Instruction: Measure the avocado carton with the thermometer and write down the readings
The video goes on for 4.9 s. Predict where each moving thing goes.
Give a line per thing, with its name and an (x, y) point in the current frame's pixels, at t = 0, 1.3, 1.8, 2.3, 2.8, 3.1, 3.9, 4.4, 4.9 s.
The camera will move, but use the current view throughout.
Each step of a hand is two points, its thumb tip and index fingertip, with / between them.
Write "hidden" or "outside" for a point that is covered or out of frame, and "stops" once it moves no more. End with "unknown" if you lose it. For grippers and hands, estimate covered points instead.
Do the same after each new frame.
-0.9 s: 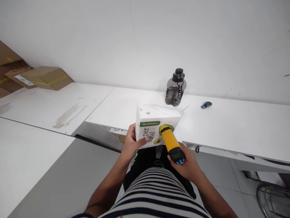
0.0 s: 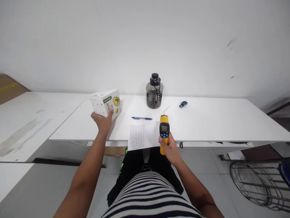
yellow infrared thermometer: (164, 129) (166, 115) stops
blue pen: (142, 118) (142, 118) (155, 115) (160, 120) (153, 118) (153, 119) (153, 118) (153, 118) (154, 116)
left hand: (113, 111)/(99, 111) (117, 113)/(103, 112) (143, 116)/(137, 106) (146, 106)/(146, 107) (143, 102)/(141, 106) (140, 101)/(136, 106) stops
right hand: (159, 137)/(160, 136) (150, 117)/(152, 113) (149, 113)/(150, 111) (147, 114)/(146, 116) (143, 119)/(147, 124) (142, 120)/(147, 124) (143, 119)/(148, 123) (144, 118)/(149, 123) (144, 118)/(150, 122)

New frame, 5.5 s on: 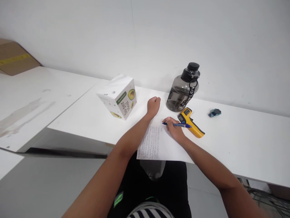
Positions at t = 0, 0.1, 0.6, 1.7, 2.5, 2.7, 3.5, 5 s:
blue pen: (177, 125) (177, 125) (177, 125) (179, 119) (192, 117) (198, 118) (207, 119) (214, 126)
left hand: (159, 99)/(154, 104) (159, 99)/(154, 104) (159, 99)/(154, 103) (159, 99)/(154, 104) (169, 102)/(173, 106) (171, 104)/(175, 107) (171, 105)/(175, 106) (169, 98)/(171, 98)
right hand: (167, 117)/(163, 124) (167, 116)/(162, 124) (167, 117)/(162, 121) (170, 113)/(167, 111) (173, 112)/(171, 113) (174, 112)/(172, 114) (175, 113)/(174, 113) (171, 112)/(175, 105)

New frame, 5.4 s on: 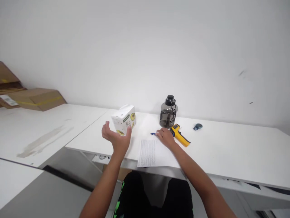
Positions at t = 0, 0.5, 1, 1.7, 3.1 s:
white avocado carton: (124, 120) (126, 117) (120, 128) (135, 162) (136, 167)
yellow infrared thermometer: (179, 134) (177, 131) (181, 161) (161, 181) (166, 195)
blue pen: (156, 134) (160, 148) stops
left hand: (129, 126)/(107, 120) (131, 128)/(120, 126) (122, 132)/(114, 132) (130, 179)/(123, 162) (128, 189)/(121, 168)
right hand: (156, 132)/(156, 132) (173, 136)/(179, 130) (178, 175)/(176, 178) (166, 208)/(158, 175) outside/(161, 184)

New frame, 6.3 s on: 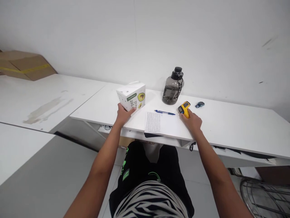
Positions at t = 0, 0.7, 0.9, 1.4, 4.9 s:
right hand: (182, 114)/(188, 110) (180, 116)/(186, 110) (180, 115)/(186, 111) (180, 115)/(186, 111) (161, 110)/(163, 115)

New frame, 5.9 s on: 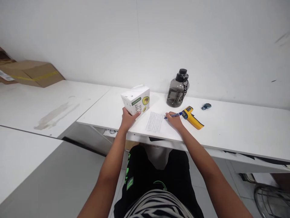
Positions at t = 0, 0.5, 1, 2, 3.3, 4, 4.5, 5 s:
white avocado carton: (136, 100) (136, 100) (136, 100) (136, 100) (136, 101) (134, 108) (145, 130) (147, 140)
yellow infrared thermometer: (191, 117) (191, 117) (191, 117) (191, 117) (188, 115) (182, 139) (178, 155) (186, 177)
blue pen: (174, 116) (177, 115) (177, 115) (169, 118) (170, 120) stops
right hand: (167, 113)/(169, 118) (167, 113)/(170, 118) (168, 113)/(170, 118) (171, 115)/(168, 111) (185, 119)/(192, 114) (175, 152)/(184, 131) (189, 188)/(180, 176) outside/(177, 179)

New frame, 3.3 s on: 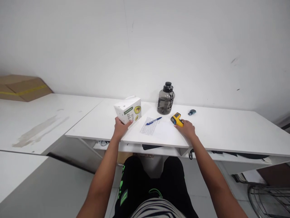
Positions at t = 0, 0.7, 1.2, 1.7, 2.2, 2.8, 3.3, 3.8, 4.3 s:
white avocado carton: (129, 110) (127, 117) (137, 136) (139, 144) (140, 145) (138, 134) (126, 109) stops
yellow infrared thermometer: (177, 121) (172, 142) (166, 154) (172, 171) (175, 173) (164, 164) (172, 140) (174, 140) (176, 139)
left hand: (132, 120)/(122, 118) (128, 122)/(122, 121) (125, 150)/(122, 139) (128, 170)/(121, 145) (127, 173)/(121, 145) (127, 147)/(122, 137) (131, 118)/(120, 116) stops
right hand: (175, 125)/(181, 120) (167, 155)/(173, 135) (175, 180)/(170, 174) (187, 215)/(166, 175) (187, 214)/(170, 162) (175, 196)/(160, 160) (168, 153)/(166, 145) unknown

